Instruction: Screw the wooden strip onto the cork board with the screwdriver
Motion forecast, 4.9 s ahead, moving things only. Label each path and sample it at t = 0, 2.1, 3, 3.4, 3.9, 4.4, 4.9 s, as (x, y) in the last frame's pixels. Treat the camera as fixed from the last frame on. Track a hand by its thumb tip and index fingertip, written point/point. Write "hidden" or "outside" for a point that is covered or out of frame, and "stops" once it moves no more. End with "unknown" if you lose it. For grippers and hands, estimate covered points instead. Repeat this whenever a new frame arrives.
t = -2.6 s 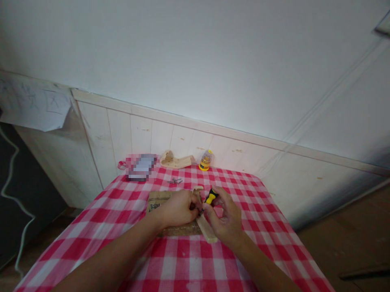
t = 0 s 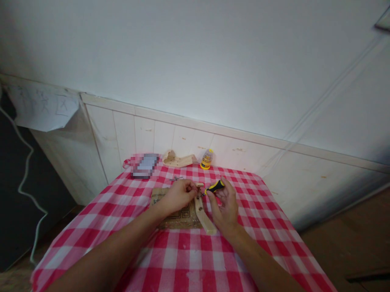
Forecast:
yellow and black screwdriver: (214, 188) (204, 117) (209, 179) (206, 181) (207, 183) stops
right hand: (210, 192)/(220, 178) (203, 124)/(211, 108) (208, 185)/(213, 168) (207, 187)/(209, 171) (205, 186)/(208, 173) (205, 189)/(208, 174) (203, 188)/(204, 175)

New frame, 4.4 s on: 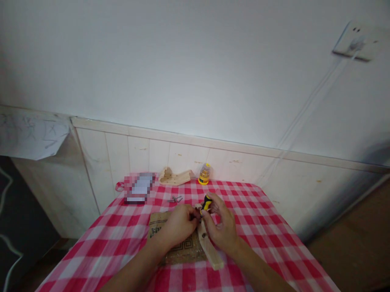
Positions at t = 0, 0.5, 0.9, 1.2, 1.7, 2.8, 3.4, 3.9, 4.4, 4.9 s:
yellow and black screwdriver: (206, 205) (204, 206) (205, 199) (215, 211) (216, 217) (213, 219) stops
left hand: (194, 221)/(201, 224) (196, 218)/(200, 222) (195, 219)/(202, 221) (195, 220)/(202, 222) (198, 232)/(207, 237) (198, 233)/(206, 237) (198, 233)/(206, 236) (199, 233)/(207, 237) (198, 232)/(207, 236) (196, 216)/(197, 219)
right hand: (205, 210)/(207, 194) (202, 209)/(202, 196) (204, 204)/(204, 187) (213, 215)/(220, 197) (216, 223)/(223, 204) (212, 224)/(216, 207) stops

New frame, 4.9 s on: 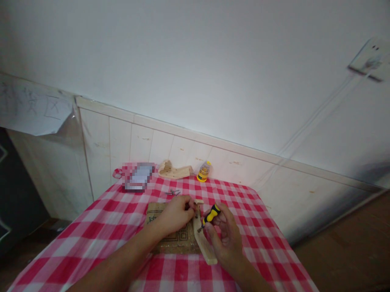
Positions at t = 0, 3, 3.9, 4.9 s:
left hand: (194, 211)/(195, 213) (193, 215)/(200, 217) (196, 218)/(202, 220) (199, 222)/(201, 221)

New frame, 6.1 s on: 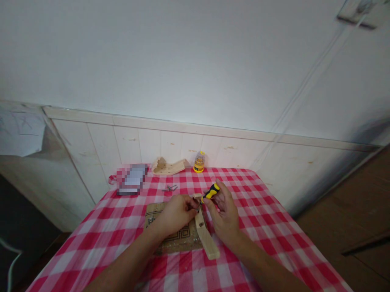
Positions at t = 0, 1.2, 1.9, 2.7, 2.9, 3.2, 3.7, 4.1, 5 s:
yellow and black screwdriver: (210, 193) (204, 196) stops
right hand: (208, 198)/(215, 181) (203, 204)/(205, 186) (201, 203)/(202, 187) (202, 203)/(203, 188) (203, 205)/(203, 189) (204, 202)/(204, 186) (203, 200)/(203, 185) (205, 202)/(204, 185) (202, 203)/(205, 185)

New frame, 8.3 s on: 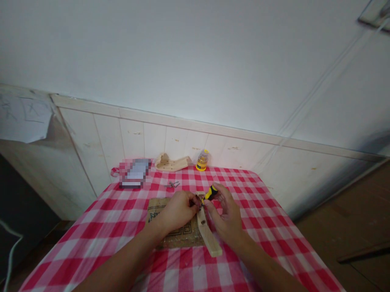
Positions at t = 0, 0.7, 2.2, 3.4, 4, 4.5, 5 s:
yellow and black screwdriver: (210, 193) (210, 193) (211, 194) (209, 195) (217, 201) (212, 206) (213, 205)
left hand: (196, 206)/(201, 209) (198, 206)/(201, 210) (197, 205)/(201, 210) (197, 206)/(201, 211) (201, 216)/(205, 219) (198, 218)/(207, 224) (199, 217)/(206, 221)
right hand: (208, 200)/(212, 185) (208, 200)/(211, 184) (208, 200)/(212, 183) (207, 202)/(210, 185) (215, 208)/(221, 187) (213, 211)/(216, 192) (211, 211)/(215, 192)

